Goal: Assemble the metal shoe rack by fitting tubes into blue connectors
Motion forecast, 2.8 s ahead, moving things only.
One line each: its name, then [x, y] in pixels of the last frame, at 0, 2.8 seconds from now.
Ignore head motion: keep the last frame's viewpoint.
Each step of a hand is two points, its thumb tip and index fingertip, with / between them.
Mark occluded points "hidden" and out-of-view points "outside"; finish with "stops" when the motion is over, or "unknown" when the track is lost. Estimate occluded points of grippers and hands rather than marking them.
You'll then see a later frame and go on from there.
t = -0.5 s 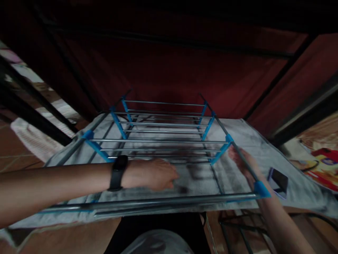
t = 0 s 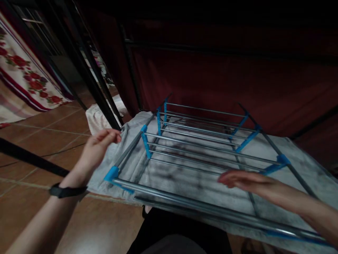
left hand: [119, 136]/[122, 137] [157, 163]/[156, 162]
right hand: [241, 188]/[228, 184] [182, 174]/[176, 167]

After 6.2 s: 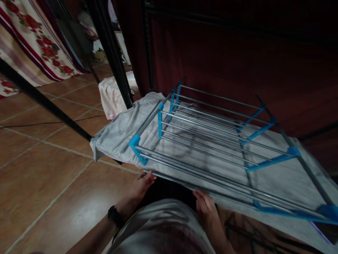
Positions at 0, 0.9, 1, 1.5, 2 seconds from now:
left hand: [153, 171]/[152, 174] [145, 168]/[141, 167] [145, 167]/[144, 163] [146, 167]/[147, 166] [150, 167]/[150, 166]
right hand: [200, 204]/[193, 195] [184, 181]/[177, 175] [183, 181]/[177, 175] [184, 182]/[179, 175] [185, 182]/[179, 176]

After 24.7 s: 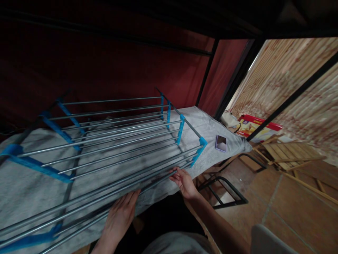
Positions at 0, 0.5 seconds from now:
silver metal tube: [133, 196] [139, 192]
left hand: [130, 203]/[139, 192] [139, 193]/[144, 185]

